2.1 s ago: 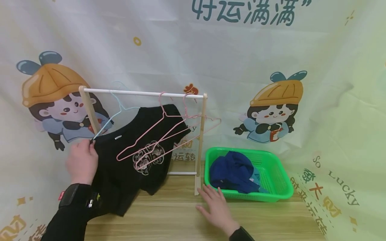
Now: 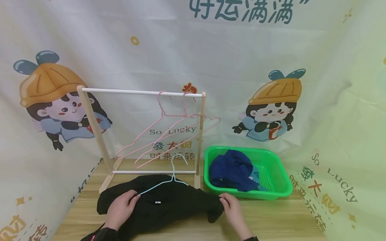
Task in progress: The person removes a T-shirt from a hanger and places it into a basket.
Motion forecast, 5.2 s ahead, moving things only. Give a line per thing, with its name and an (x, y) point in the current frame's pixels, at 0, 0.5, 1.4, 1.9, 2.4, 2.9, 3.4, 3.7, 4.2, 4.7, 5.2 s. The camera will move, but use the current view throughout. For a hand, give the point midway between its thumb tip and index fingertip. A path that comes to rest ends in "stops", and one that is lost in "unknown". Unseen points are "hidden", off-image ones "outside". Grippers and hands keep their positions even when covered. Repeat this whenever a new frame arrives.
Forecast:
black T-shirt: (160, 203) (171, 204) (174, 201) (175, 201) (176, 204) (175, 203) (172, 204) stops
light blue hanger: (173, 183) (188, 183) (203, 187) (200, 186) (197, 189) (192, 187) (178, 188) (170, 184) (170, 181) (138, 158) (94, 149)
left hand: (139, 191) (154, 189) (156, 181) (155, 176) (164, 185) (156, 189) (138, 190) (131, 191) (130, 189) (107, 185) (81, 187)
right hand: (213, 192) (223, 188) (203, 179) (204, 176) (198, 179) (203, 181) (217, 185) (220, 190) (222, 199) (218, 193) (214, 192)

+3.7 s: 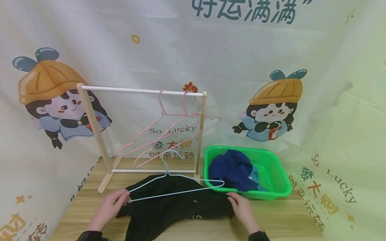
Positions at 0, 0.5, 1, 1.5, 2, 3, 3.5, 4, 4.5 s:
light blue hanger: (170, 183) (170, 181) (138, 157) (94, 147) (111, 136) (141, 126) stops
left hand: (131, 190) (130, 188) (107, 184) (80, 185) (81, 170) (102, 141) (98, 149) (116, 173) (133, 184)
right hand: (220, 190) (221, 199) (218, 192) (214, 191) (206, 194) (192, 195) (188, 200) (190, 204) (192, 207)

